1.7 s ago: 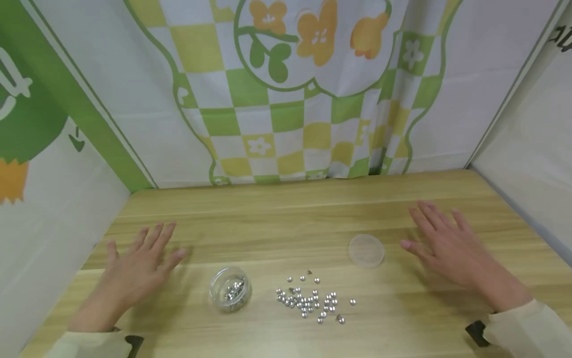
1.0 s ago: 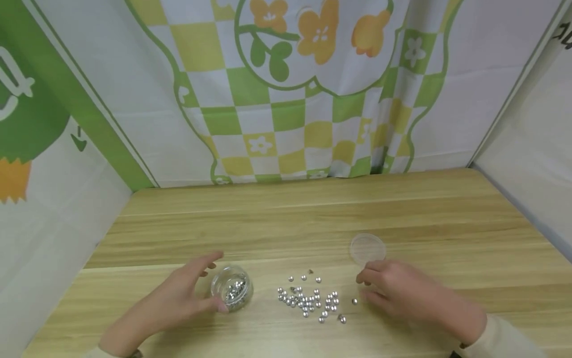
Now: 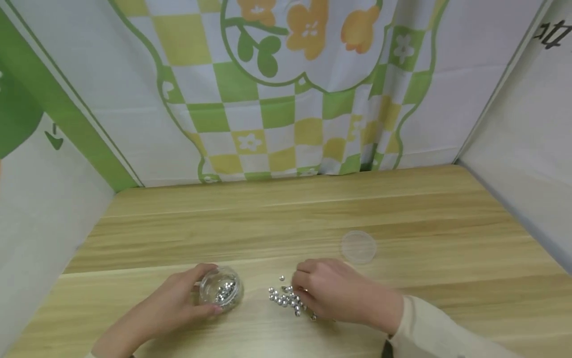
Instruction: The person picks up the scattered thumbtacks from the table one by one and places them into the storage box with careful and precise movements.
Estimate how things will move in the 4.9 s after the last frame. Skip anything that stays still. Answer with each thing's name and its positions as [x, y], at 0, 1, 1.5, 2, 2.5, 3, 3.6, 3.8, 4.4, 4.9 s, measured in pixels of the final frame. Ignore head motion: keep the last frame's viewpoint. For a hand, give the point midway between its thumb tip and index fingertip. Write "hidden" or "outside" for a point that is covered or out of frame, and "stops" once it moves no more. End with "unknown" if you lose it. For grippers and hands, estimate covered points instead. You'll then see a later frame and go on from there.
right hand: [291, 291] [233, 273] [292, 259] [295, 268] [291, 266] [227, 272] [227, 270] [252, 265] [302, 273] [302, 277]

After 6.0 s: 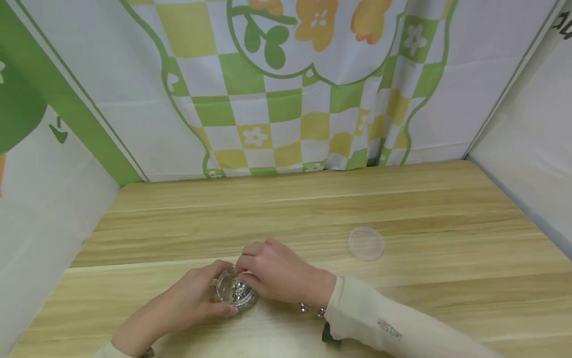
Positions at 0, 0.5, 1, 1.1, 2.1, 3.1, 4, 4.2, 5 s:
right hand: [233, 274] [271, 261] [294, 270] [294, 271] [236, 284] [280, 271] [242, 267] [227, 269] [259, 259]

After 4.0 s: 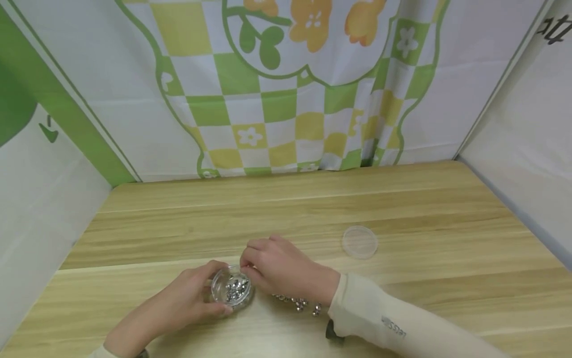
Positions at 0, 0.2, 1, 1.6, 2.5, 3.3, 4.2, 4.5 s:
right hand: [238, 267] [222, 269] [255, 259] [286, 275] [250, 273] [254, 268] [300, 281] [281, 276]

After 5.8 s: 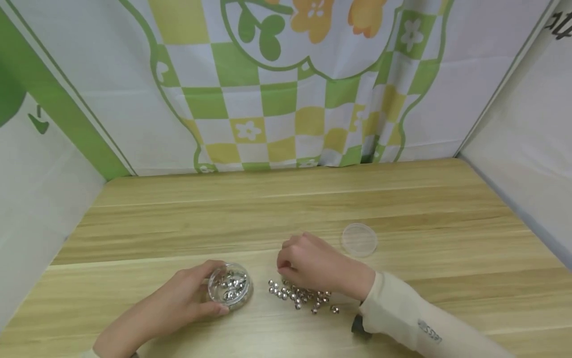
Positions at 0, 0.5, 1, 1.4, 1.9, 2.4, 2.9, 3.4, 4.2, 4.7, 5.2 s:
right hand: [273, 268] [280, 279] [247, 271] [223, 271] [265, 267] [272, 281] [267, 272] [222, 271] [262, 278] [251, 268] [224, 268]

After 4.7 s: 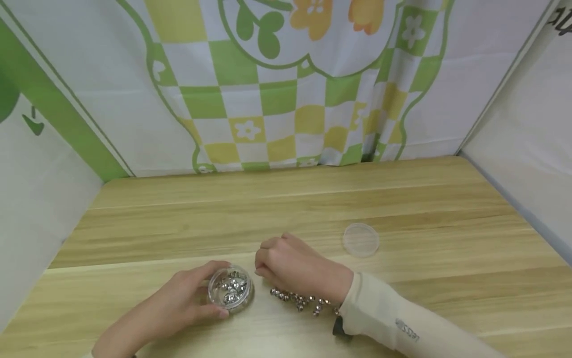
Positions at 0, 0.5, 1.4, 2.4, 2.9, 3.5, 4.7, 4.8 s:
right hand: [252, 270] [224, 270] [269, 283] [251, 275] [262, 288] [211, 286] [260, 284] [248, 281]

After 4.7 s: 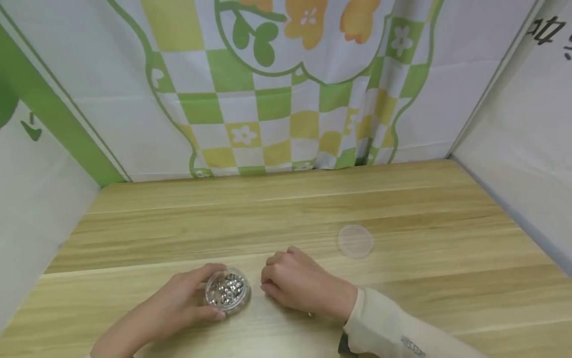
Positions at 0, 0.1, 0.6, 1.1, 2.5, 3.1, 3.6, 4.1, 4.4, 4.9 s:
right hand: [256, 285] [245, 282] [208, 287] [266, 276] [239, 278] [270, 292] [224, 272] [236, 270] [272, 273] [283, 286]

